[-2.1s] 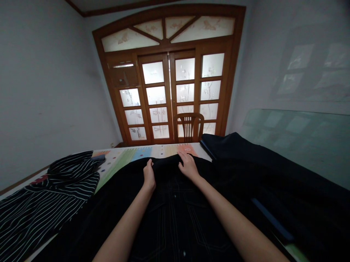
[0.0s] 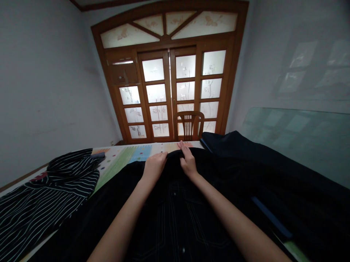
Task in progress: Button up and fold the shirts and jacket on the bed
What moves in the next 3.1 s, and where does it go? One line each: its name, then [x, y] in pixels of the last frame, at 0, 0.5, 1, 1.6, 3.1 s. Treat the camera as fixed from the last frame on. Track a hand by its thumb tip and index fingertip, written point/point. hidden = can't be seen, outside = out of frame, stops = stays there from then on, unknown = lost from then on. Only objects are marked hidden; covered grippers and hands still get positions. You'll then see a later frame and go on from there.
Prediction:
left hand: [167, 158]/[168, 154] [156, 153]/[152, 146] [157, 161]/[159, 154] [163, 173]/[162, 167] [172, 176]/[170, 167]
right hand: [183, 157]/[177, 142] [187, 151]/[183, 145] [179, 162]/[181, 154] [174, 171]/[176, 162] [172, 172]/[174, 163]

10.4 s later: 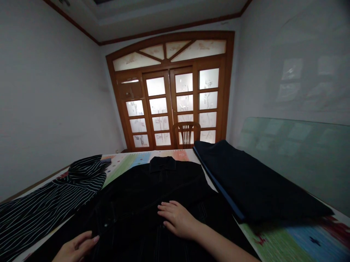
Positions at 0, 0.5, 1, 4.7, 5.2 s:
left hand: [103, 235]/[96, 241] [101, 227]/[97, 212] unknown
right hand: [165, 225]/[156, 214] [165, 225]/[156, 214] [164, 222]/[157, 212] [191, 180]/[195, 174] [192, 179]/[195, 175]

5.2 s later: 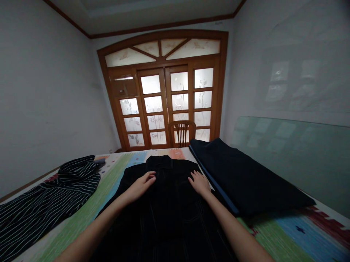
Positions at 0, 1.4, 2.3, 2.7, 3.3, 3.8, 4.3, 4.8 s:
black denim jacket: [163, 213] [146, 211] [145, 214] [152, 212] [154, 207] stops
left hand: [154, 179]/[155, 174] [133, 185]/[130, 179] [133, 185]/[131, 179] [133, 185]/[131, 179] [133, 185]/[131, 179] [132, 184]/[130, 179] [135, 182]/[135, 175] [132, 175]/[134, 173]
right hand: [189, 177]/[191, 173] [151, 196]/[144, 194] [191, 202]/[181, 182] [234, 217]/[228, 198] [220, 222]/[215, 205] [204, 241]/[195, 212] [179, 188]/[180, 188] [180, 177]/[182, 171]

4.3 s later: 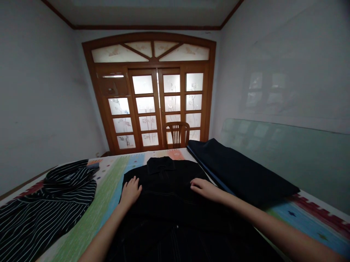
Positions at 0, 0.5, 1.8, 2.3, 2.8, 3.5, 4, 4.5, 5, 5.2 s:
black denim jacket: [170, 211] [170, 211] [166, 199] [166, 199] [166, 195] [166, 192] [166, 195] [166, 197] [167, 198] [167, 199]
left hand: [140, 186]/[139, 179] [135, 179]/[136, 177] [135, 180]/[131, 177] [136, 177]/[133, 174] [139, 170]/[135, 168] [135, 167]/[135, 166] [130, 173]/[132, 175] [130, 174]/[132, 174] [142, 171]/[150, 168] [148, 175]/[156, 175]
right hand: [192, 188]/[190, 188] [186, 177]/[186, 172] [186, 168]/[185, 164] [185, 166]/[187, 165] [182, 165]/[180, 160] [188, 161]/[186, 160] [189, 165]/[188, 165] [191, 163]/[189, 163] [192, 161]/[189, 161] [197, 158]/[193, 157]

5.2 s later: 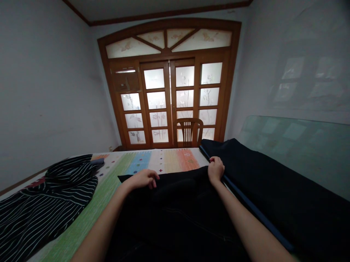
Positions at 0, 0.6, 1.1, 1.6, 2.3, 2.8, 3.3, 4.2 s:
left hand: [150, 180]/[159, 180] [146, 174]/[142, 172] [131, 171]/[131, 168] [142, 166]/[141, 163] [151, 177]/[149, 175] [138, 175]/[132, 174] [134, 175]/[126, 174] unknown
right hand: [213, 163]/[207, 160] [164, 191]/[161, 180] [157, 206]/[153, 185] [163, 189]/[160, 185] [189, 171]/[189, 170] [197, 169]/[200, 167] [198, 168]/[205, 165] [222, 210]/[218, 196]

